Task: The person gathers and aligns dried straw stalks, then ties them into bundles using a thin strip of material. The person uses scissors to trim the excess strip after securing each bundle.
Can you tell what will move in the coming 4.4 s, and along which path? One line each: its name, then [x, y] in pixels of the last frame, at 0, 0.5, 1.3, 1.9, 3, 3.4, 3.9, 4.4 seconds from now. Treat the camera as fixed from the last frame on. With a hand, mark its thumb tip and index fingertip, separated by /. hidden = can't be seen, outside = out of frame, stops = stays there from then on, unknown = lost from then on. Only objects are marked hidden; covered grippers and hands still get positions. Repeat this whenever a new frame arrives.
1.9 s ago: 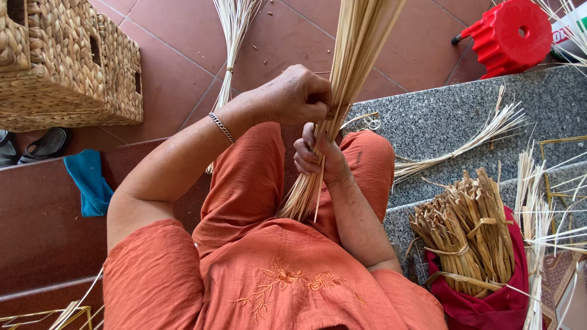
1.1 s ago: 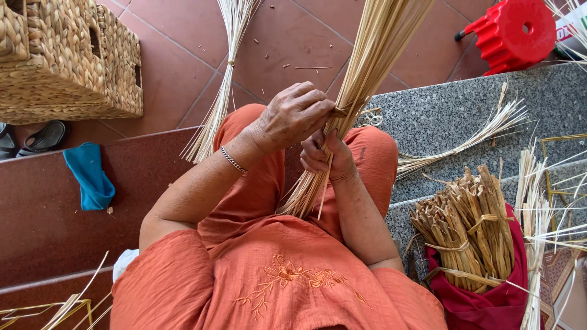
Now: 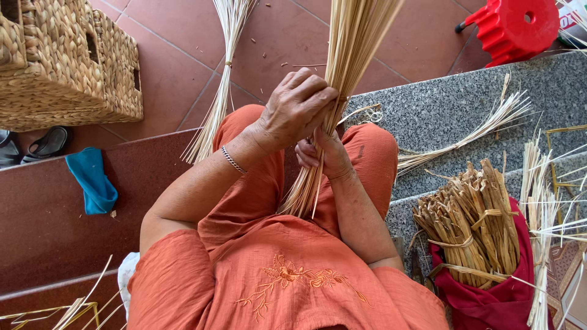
thin brown tie strip: [338, 99] [334, 96] [337, 99] [337, 100] [332, 103] [328, 111] [317, 106] [321, 98]
left hand: [334, 106]/[335, 94] [322, 85]/[321, 84] [323, 104]/[322, 99] [321, 105]/[320, 97] [321, 104]/[320, 99] [307, 124]/[307, 120] [303, 111]/[301, 98] [315, 99]/[311, 102]
right hand: [325, 123]/[308, 133] [333, 120]/[312, 115] [345, 117]/[311, 125] [346, 116]/[316, 125] [348, 119]/[322, 130] [347, 117]/[318, 128] [337, 118]/[315, 124] [310, 128]/[307, 121]

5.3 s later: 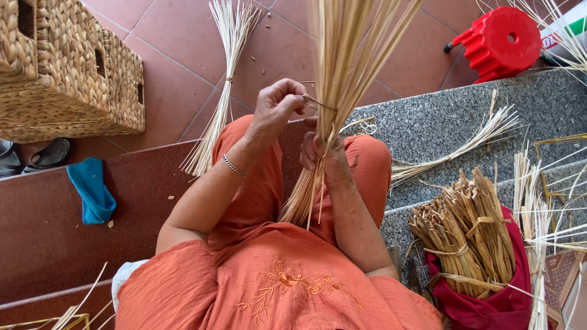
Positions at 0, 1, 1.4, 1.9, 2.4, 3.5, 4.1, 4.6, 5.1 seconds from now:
bundle of golden straw stalks: [335, 101] [346, 103] [350, 103] [405, 109] [405, 101] [316, 61] [332, 101] [310, 113] [206, 88]
thin brown tie strip: [317, 102] [324, 117] [316, 125] [180, 114] [131, 190] stops
left hand: [302, 98]/[305, 97] [281, 129]/[284, 127] [263, 142]/[268, 141] [167, 118]/[169, 119] [149, 178]/[130, 177] [326, 104]/[330, 89] [344, 133]/[348, 123] [325, 131]/[326, 122] [122, 49]/[137, 64]
right hand: [319, 140]/[309, 124] [325, 131]/[316, 130] [331, 135]/[321, 135] [378, 131]/[371, 136] [395, 93]/[389, 95] [276, 137]/[280, 135] [287, 138]/[294, 129] [284, 140]/[291, 128] [360, 110]/[363, 103]

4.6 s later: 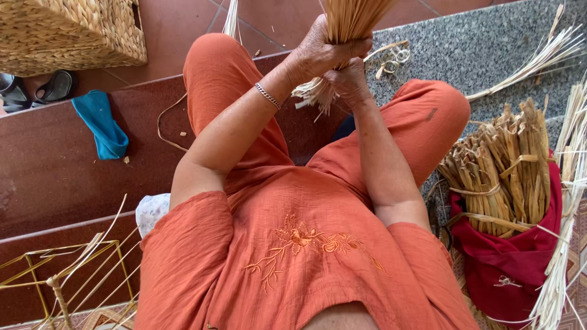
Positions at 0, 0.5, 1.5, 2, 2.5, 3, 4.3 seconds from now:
bundle of golden straw stalks: [347, 27] outside outside [129, 3] [107, 8] outside outside
left hand: [368, 47]/[369, 37] outside outside outside outside outside outside
right hand: [312, 66]/[319, 51] [410, 22]/[413, 14] outside outside outside [296, 25]/[298, 15] outside

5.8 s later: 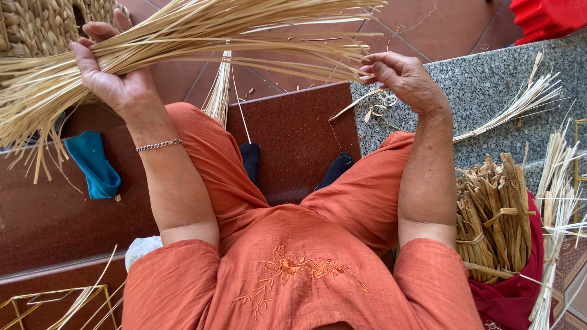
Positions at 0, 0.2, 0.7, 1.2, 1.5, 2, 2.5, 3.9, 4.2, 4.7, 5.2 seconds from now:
bundle of golden straw stalks: [156, 44] [149, 41] [160, 36] [177, 42] [187, 43] [198, 51] [196, 44] [311, 48] [356, 98] [338, 91] [341, 91]
left hand: [70, 42]/[77, 38] [66, 45]/[74, 41] [79, 34]/[86, 27] [156, 20]/[151, 13] [149, 17]/[158, 13] [146, 15]/[158, 32] [143, 8]/[164, 32] [334, 59]/[340, 26] [384, 105]/[400, 101] [357, 115]/[365, 99] [354, 117]/[360, 96]
right hand: [373, 68]/[365, 61] [369, 81]/[365, 67] [406, 36]/[413, 34] [325, 54]/[336, 37] [333, 66]/[335, 75] [335, 68]/[337, 88] [321, 73]/[325, 48] [289, 115]/[292, 112] [303, 115]/[311, 103] [304, 122]/[312, 113] [377, 127]/[384, 83]

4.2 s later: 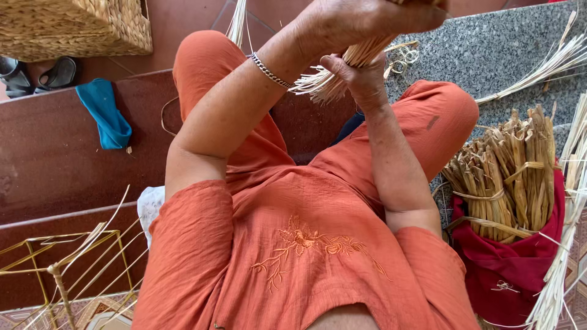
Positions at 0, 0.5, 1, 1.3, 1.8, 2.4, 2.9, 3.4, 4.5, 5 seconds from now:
bundle of golden straw stalks: [385, 32] [363, 32] [369, 25] [360, 19] outside outside outside outside outside outside
left hand: [420, 31]/[440, 21] [386, 50]/[396, 33] [381, 55]/[389, 32] [319, 1]/outside outside outside outside outside outside outside
right hand: [324, 60]/[333, 47] [322, 74]/[332, 63] [409, 61]/[415, 21] [469, 1]/outside outside outside outside outside [321, 7]/outside [332, 11]/outside

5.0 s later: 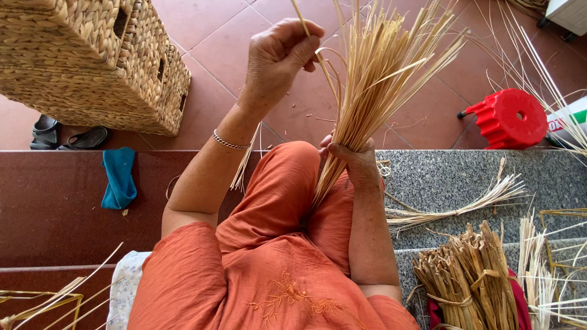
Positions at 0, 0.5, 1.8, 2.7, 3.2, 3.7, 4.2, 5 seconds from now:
bundle of golden straw stalks: [352, 130] [351, 133] [346, 117] [345, 120] [342, 109] [340, 105] [319, 95] [315, 91]
left hand: [315, 43]/[321, 35] [337, 104]/[341, 76] [362, 141]/[366, 127] [362, 136]/[363, 132] [351, 94]/[358, 62] [313, 72]/[358, 61] [314, 73]/[341, 50] [304, 68]/[335, 59]
right hand: [331, 146]/[333, 135] [328, 146]/[329, 138] outside [514, 62]/[492, 17] [373, 79]/[372, 53] [361, 75]/[363, 51] [343, 83]/[356, 53] [330, 70]/[345, 42]

